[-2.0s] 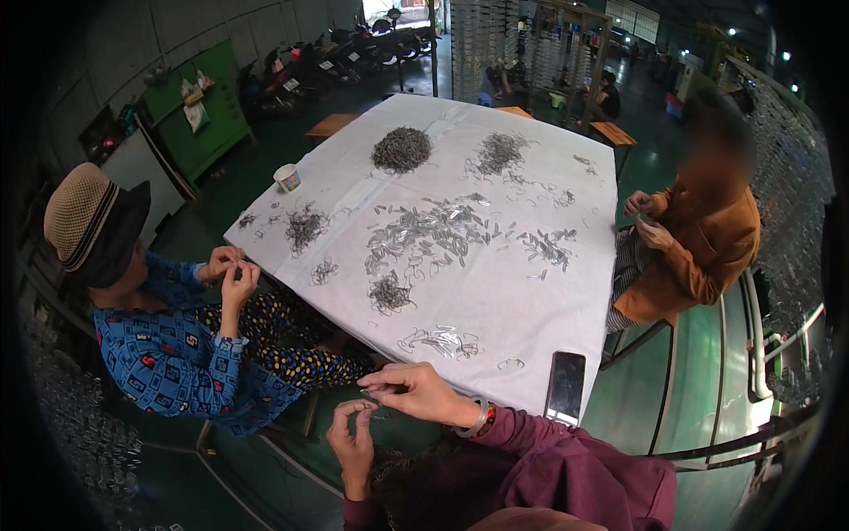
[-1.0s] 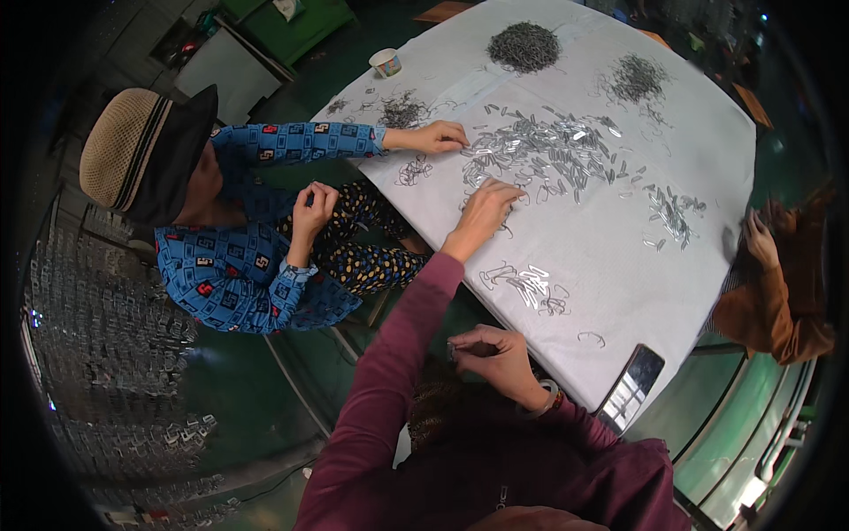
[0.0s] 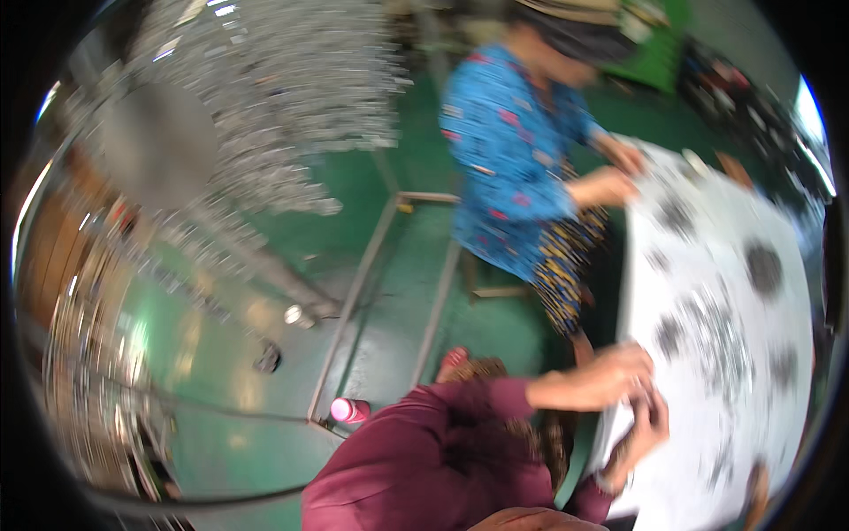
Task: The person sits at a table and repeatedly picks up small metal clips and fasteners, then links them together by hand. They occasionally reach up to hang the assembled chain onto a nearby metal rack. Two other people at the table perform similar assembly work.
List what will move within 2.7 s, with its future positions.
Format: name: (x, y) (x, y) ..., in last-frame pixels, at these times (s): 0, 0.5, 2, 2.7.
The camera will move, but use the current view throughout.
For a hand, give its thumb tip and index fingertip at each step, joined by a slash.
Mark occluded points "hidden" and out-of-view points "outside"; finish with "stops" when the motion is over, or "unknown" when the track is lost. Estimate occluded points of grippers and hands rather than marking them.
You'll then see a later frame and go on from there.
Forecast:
chain of linked metal clips: (638, 397) (619, 390) (622, 394) (651, 381)
left hand: (643, 391)/(643, 386) (617, 380)/(619, 376) (682, 327)/(682, 325) (650, 373)/(654, 368)
right hand: (641, 396)/(648, 386) (671, 392)/(678, 380) (620, 396)/(627, 386) (645, 387)/(652, 378)

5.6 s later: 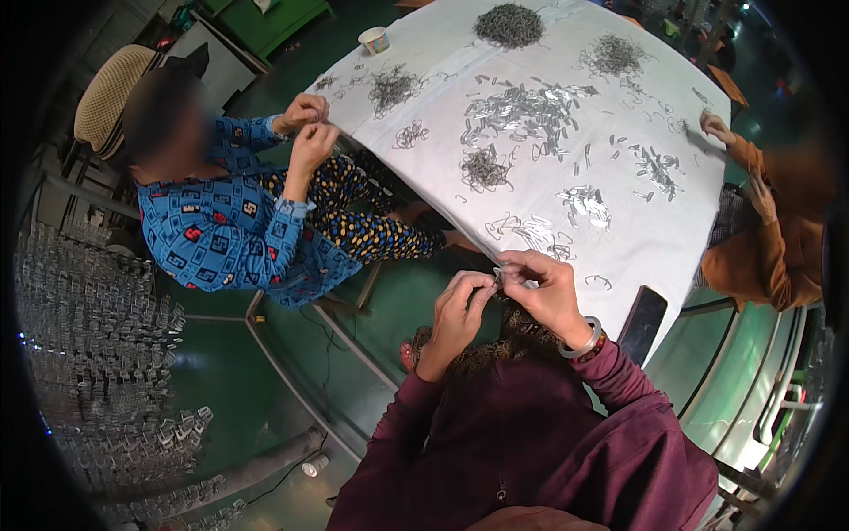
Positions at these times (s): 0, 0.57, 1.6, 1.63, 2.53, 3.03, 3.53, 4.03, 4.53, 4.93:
chain of linked metal clips: (499, 280) (495, 284) (500, 274) (500, 273) (512, 277) (508, 270) (493, 268) (486, 269) (495, 240) (502, 262)
left hand: (490, 288)/(488, 283) (487, 192)/(488, 188) (495, 263)/(492, 256) (494, 264)/(490, 258) (499, 275)/(499, 273) (497, 276)/(494, 273) (519, 156)/(515, 155) (501, 151)/(501, 146) (488, 245)/(487, 236) (484, 253)/(485, 249)
right hand: (508, 278)/(501, 255) (495, 287)/(491, 274) (504, 274)/(500, 261) (503, 272)/(499, 259) (566, 226)/(564, 211) (513, 267)/(507, 239) (496, 275)/(490, 258) (490, 273)/(483, 255) (499, 251)/(496, 232) (559, 221)/(556, 209)

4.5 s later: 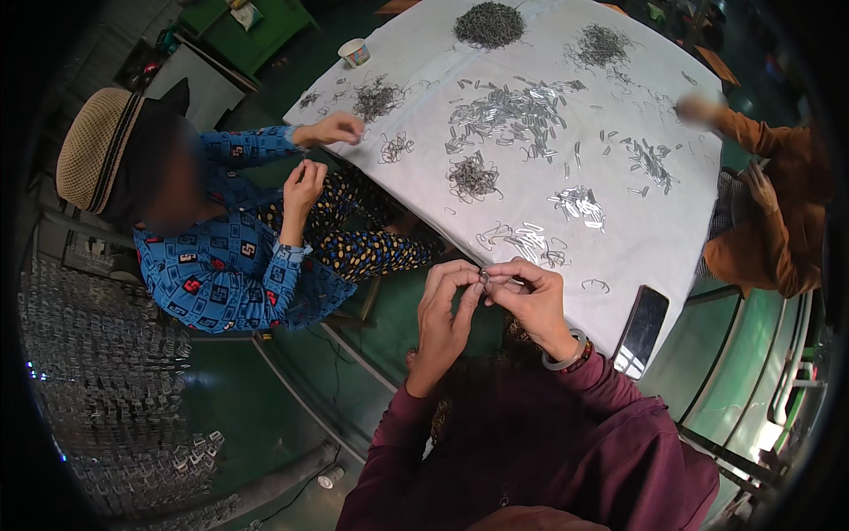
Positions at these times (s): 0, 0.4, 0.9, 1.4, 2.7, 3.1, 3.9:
chain of linked metal clips: (484, 280) (493, 298) (493, 317) (489, 321) (473, 315) (486, 303) (485, 302)
left hand: (478, 286)/(476, 279) (475, 291)/(477, 286) (474, 310)/(475, 305) (480, 314)/(478, 310) (508, 169)/(510, 161) (493, 247)/(493, 241) (478, 297)/(476, 294)
right hand: (489, 289)/(485, 270) (552, 242)/(548, 229) (572, 219)/(569, 215) (500, 309)/(492, 291) (479, 318)/(473, 304) (498, 296)/(490, 284) (541, 243)/(536, 230)

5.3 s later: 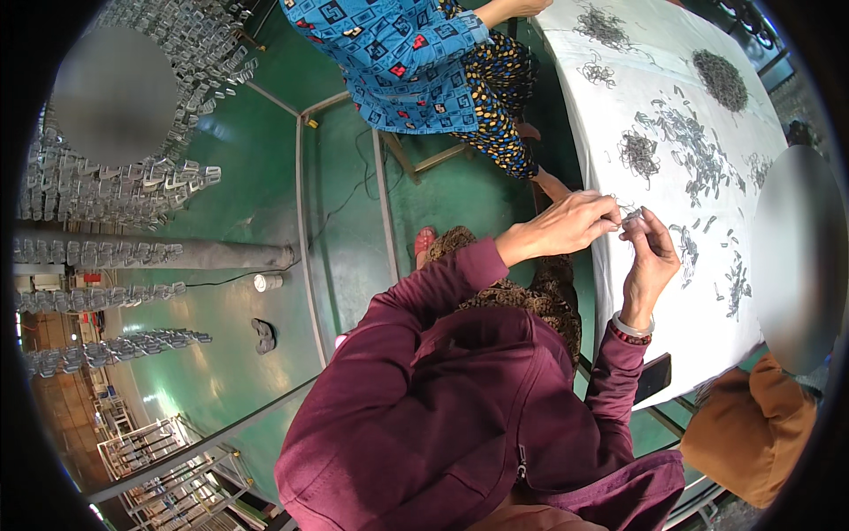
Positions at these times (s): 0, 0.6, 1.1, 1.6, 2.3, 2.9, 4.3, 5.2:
chain of linked metal clips: (633, 223) (594, 225) (593, 243) (588, 236) (576, 232) (584, 232) (597, 237) (606, 230)
left hand: (614, 228)/(613, 220) (588, 185)/(594, 174) (651, 173)/(653, 171) (652, 171)/(650, 164) (586, 214)/(586, 209) (582, 214)/(575, 211) (592, 198)/(598, 187) (635, 162)/(635, 159)
right hand: (634, 224)/(642, 209) (595, 232)/(604, 215) (591, 243)/(600, 227) (591, 239)/(595, 224) (587, 232)/(593, 218) (677, 284)/(678, 273) (614, 238)/(620, 218) (628, 227)/(630, 210)

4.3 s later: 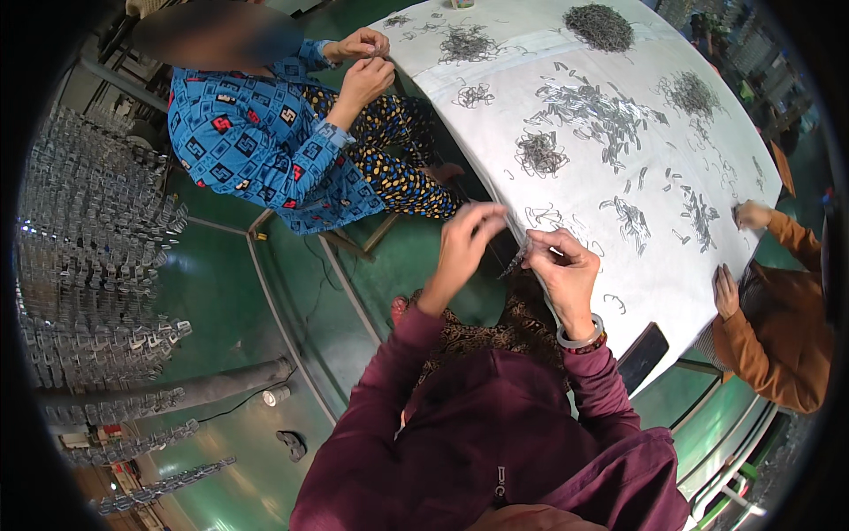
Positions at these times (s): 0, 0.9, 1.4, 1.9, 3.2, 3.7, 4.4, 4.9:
chain of linked metal clips: (515, 262) (520, 251) (518, 257) (509, 262) (470, 222) hidden hidden hidden
left hand: (501, 224)/(503, 210) (539, 162)/(539, 159) (535, 162)/(535, 158) (522, 176)/(528, 178) (454, 265)/(447, 258) unknown
right hand: (532, 254)/(529, 232) (541, 238)/(535, 221) (531, 248)/(527, 230) (535, 236)/(532, 219) (519, 204)/(525, 163) (476, 218)/(470, 215) (364, 186)/(360, 178) (93, 186)/(93, 174)

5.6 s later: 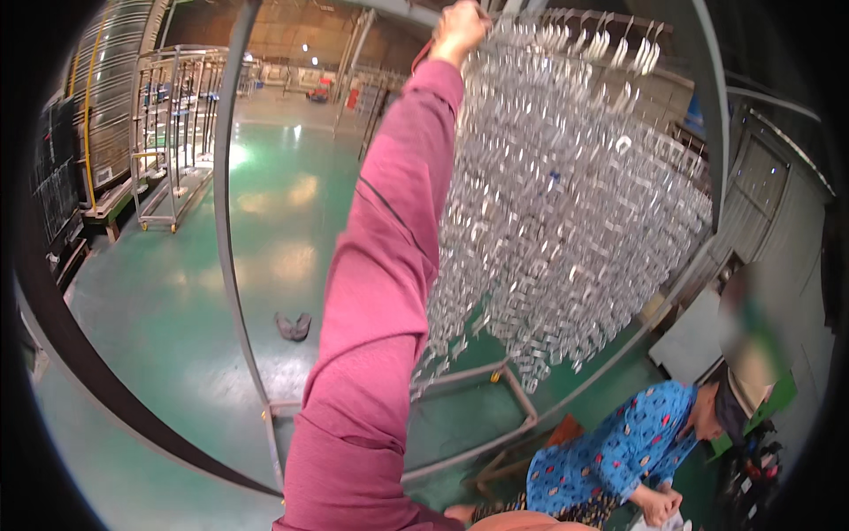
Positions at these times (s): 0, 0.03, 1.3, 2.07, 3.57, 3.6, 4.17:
left hand: (488, 29)/(482, 25) (483, 29)/(475, 24) outside outside outside outside outside

